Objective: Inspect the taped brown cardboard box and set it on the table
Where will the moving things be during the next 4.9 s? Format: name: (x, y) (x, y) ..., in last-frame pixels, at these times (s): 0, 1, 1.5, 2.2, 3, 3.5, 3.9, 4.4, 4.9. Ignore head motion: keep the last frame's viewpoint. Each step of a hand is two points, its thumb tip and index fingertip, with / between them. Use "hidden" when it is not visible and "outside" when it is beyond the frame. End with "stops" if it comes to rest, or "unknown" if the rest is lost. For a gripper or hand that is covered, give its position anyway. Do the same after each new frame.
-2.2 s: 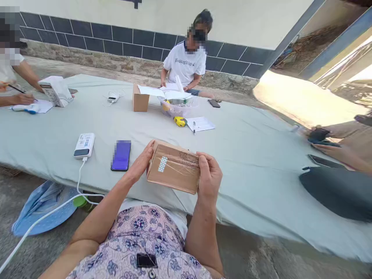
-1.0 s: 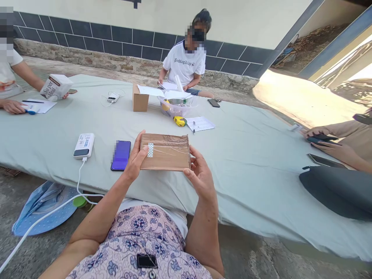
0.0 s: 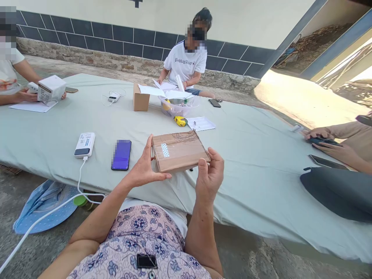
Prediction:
taped brown cardboard box: (180, 152) (178, 155) (168, 153) (171, 146) (179, 146) (180, 152) (175, 149) (177, 146) (174, 146)
left hand: (172, 175)/(150, 133) (167, 174)/(151, 133) (145, 152)/(145, 131) (139, 139)/(145, 140) (145, 143)/(152, 147) (155, 154)/(154, 152) (166, 157)/(161, 137) (167, 159)/(158, 136) (169, 161)/(158, 137)
right hand: (200, 158)/(208, 148) (207, 158)/(204, 152) (198, 160)/(195, 155) (186, 165)/(212, 143) (203, 164)/(209, 149) (198, 162)/(193, 155) (183, 163)/(179, 156) (182, 153)/(193, 137) (184, 149)/(189, 137)

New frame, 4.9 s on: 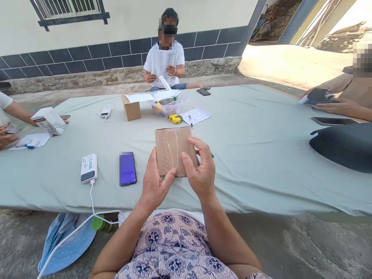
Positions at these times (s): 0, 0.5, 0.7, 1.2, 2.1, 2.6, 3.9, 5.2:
taped brown cardboard box: (175, 152) (173, 152) (174, 153) (182, 153) (179, 176) (175, 178) (171, 171) (168, 148)
left hand: (174, 167)/(158, 146) (178, 173)/(154, 148) (184, 180)/(154, 148) (186, 178)/(163, 148) (164, 166)/(154, 149) (175, 171)/(156, 158) (144, 161)/(146, 157) unknown
right hand: (185, 153)/(187, 140) (184, 154)/(191, 137) (185, 155)/(189, 140) (191, 156)/(193, 145) (200, 157)/(201, 144) (191, 164)/(187, 163) (184, 165)/(182, 151) (196, 157)/(189, 159)

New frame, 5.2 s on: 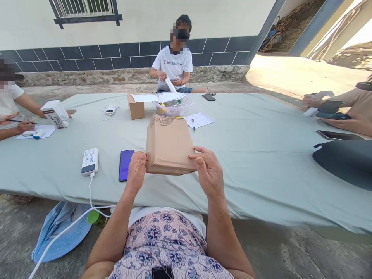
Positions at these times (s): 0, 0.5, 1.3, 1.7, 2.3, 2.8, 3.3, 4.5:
taped brown cardboard box: (169, 146) (168, 146) (175, 159) (174, 161) (179, 153) (179, 151) (175, 155) (165, 151)
right hand: (196, 157)/(188, 158) (187, 157)/(192, 147) (183, 158)/(202, 138) (197, 154)/(197, 149) (208, 150)/(211, 143) (211, 149)/(208, 148) (197, 153)/(198, 144) (183, 170)/(181, 147)

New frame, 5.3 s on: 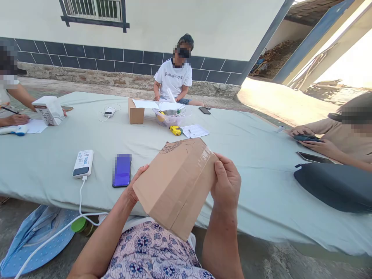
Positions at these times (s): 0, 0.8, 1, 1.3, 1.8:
taped brown cardboard box: (176, 186) (177, 175) (172, 170) (172, 165) (169, 166)
right hand: (217, 160)/(211, 155) (206, 164)/(214, 153) (203, 164)/(206, 157) (197, 163)/(202, 159) (184, 169)/(193, 160)

